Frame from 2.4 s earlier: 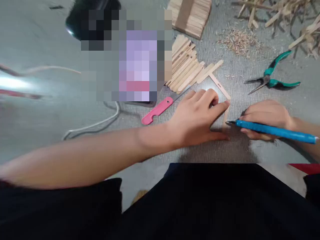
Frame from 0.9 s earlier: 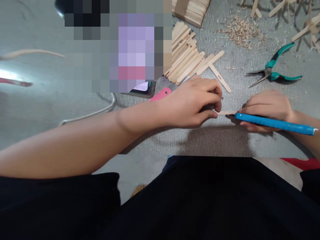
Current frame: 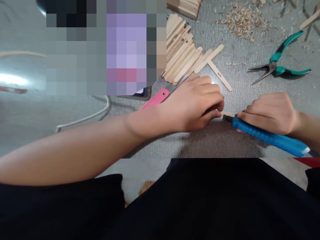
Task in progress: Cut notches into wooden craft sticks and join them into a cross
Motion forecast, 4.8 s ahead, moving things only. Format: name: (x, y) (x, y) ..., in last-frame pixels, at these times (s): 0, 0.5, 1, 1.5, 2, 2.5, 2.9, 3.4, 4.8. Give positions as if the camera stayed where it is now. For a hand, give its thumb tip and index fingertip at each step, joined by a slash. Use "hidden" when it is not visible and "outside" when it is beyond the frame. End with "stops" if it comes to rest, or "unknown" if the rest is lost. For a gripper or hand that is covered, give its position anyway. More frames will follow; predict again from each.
blue utility knife: (267, 137) (267, 137) (269, 137) (271, 133) (271, 141) (272, 141) (273, 142) (270, 145) (271, 145)
left hand: (220, 110)/(217, 114) (219, 110)/(216, 114) (219, 109)/(215, 116) (217, 107)/(214, 115) (212, 106)/(215, 115) (212, 106)/(214, 115) (211, 107)/(213, 116) (217, 103)/(215, 105) (218, 121)/(229, 102)
right hand: (237, 121)/(243, 121) (238, 120)/(244, 123) (234, 128)/(241, 124) (235, 124)/(243, 125) (237, 125)/(245, 125) (241, 124)/(249, 127) (241, 127)/(247, 127) (238, 133)/(241, 126) (240, 126)/(247, 130)

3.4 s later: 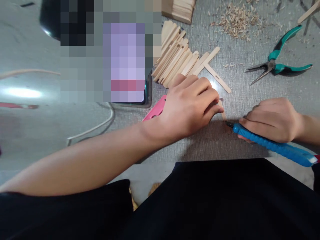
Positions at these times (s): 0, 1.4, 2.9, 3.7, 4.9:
blue utility knife: (273, 145) (274, 144) (269, 146) (273, 141) (283, 159)
wooden craft stick: (223, 116) (232, 114) (225, 118) (226, 117) (229, 119)
left hand: (217, 105)/(216, 107) (219, 123)/(229, 104) (225, 108)/(222, 106) (217, 105)/(228, 96) (215, 114)/(217, 116)
right hand: (240, 134)/(243, 127) (241, 127)/(249, 130) (238, 134)/(251, 129) (242, 130)/(255, 131) (252, 141)/(258, 143)

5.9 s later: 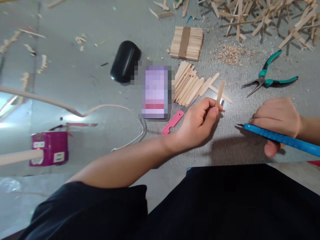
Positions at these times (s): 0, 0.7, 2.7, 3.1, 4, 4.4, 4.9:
blue utility knife: (280, 138) (289, 114) hidden (286, 80) (269, 91) (250, 99) (248, 101)
wooden craft stick: (219, 96) (224, 104) (225, 112) (224, 103) (229, 90) (232, 88) (229, 87)
left hand: (218, 108)/(219, 114) (221, 114)/(224, 102) (234, 123)/(240, 103) (243, 115)/(231, 89) (237, 102)/(228, 86) (239, 103)/(229, 91) (240, 103)/(223, 106)
right hand: (263, 160)/(254, 129) (263, 122)/(250, 101) unknown

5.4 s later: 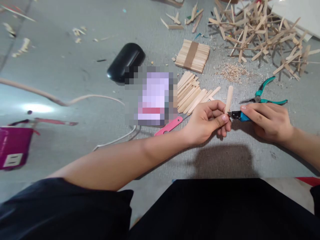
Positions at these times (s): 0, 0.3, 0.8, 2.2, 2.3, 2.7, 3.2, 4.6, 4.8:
blue utility knife: (245, 116) (245, 116) (246, 118) (248, 131) (249, 130) (246, 129) (248, 130) (251, 121) (251, 121)
wooden craft stick: (229, 102) (227, 103) (229, 105) (236, 124) (236, 123) (234, 122) (236, 123) (232, 112) (233, 113)
left hand: (240, 117)/(225, 118) (237, 118)/(223, 119) (241, 122)/(225, 126) (252, 146)/(226, 146) (251, 147)/(226, 146) (235, 140)/(228, 147) (252, 145)/(229, 144) (242, 131)/(228, 133) (243, 132)/(228, 135)
right hand: (248, 117)/(239, 108) (249, 117)/(239, 106) (247, 120)/(239, 106) (246, 142)/(244, 128) (249, 143)/(245, 128) (245, 139)/(244, 129) (247, 140)/(246, 129) (247, 131)/(246, 121) (246, 130)/(245, 121)

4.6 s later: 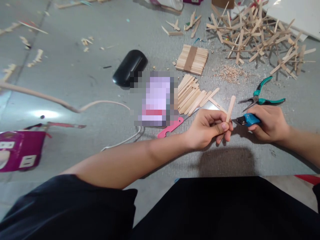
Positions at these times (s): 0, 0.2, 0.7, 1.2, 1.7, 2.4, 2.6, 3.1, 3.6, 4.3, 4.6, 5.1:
blue utility knife: (250, 119) (250, 120) (249, 120) (249, 120) (250, 120) (247, 126) (246, 128) (246, 127) (248, 121) (247, 124) (246, 125) (250, 113)
wooden craft stick: (230, 111) (231, 112) (230, 113) (230, 112) (231, 113) (231, 122) (231, 123) (229, 121) (228, 112) (229, 116) (229, 118) (229, 114)
left hand: (240, 129)/(228, 132) (240, 129)/(227, 133) (241, 132)/(227, 134) (239, 127)/(226, 131) (238, 126)/(227, 130) (246, 139)/(228, 141) (243, 143)/(229, 143) (231, 135)/(227, 140) (244, 124)/(226, 129) (247, 134)/(228, 134) (235, 134)/(227, 137) (246, 128)/(230, 131)
right hand: (246, 129)/(245, 120) (245, 129)/(245, 120) (246, 130)/(245, 121) (244, 130)/(244, 120) (244, 131)/(243, 120) (243, 135)/(246, 128) (243, 136)/(247, 129) (241, 134)/(247, 129) (244, 131)/(246, 124) (242, 132)/(246, 125) (239, 131)/(245, 126) (241, 120)/(243, 116)

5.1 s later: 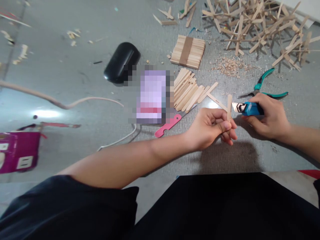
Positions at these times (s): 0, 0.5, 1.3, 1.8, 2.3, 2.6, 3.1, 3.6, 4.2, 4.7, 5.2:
blue utility knife: (251, 109) (249, 117) (251, 112) (251, 115) (250, 119) (249, 123) (249, 123) (250, 123) (250, 120) stops
wooden craft stick: (229, 110) (228, 106) (235, 105) (233, 105) (233, 112) (235, 119) (233, 118) (233, 116) (231, 110) stops
left hand: (247, 125)/(230, 128) (246, 122)/(227, 125) (229, 116)/(229, 121) (238, 121)/(225, 124) (236, 129)/(224, 128) (230, 134)/(223, 134) (233, 133)/(224, 138) (251, 133)/(226, 134) (245, 125)/(223, 128) (246, 126)/(226, 129) (245, 126)/(228, 130)
right hand: (242, 116)/(243, 111) (240, 128)/(244, 120) (243, 125)/(249, 117) (242, 127)/(250, 118) (242, 131)/(257, 122) (242, 135)/(258, 124) (243, 137)/(257, 126) (243, 136)/(251, 125) (241, 134)/(249, 118) (243, 134)/(253, 122) (244, 133)/(254, 122)

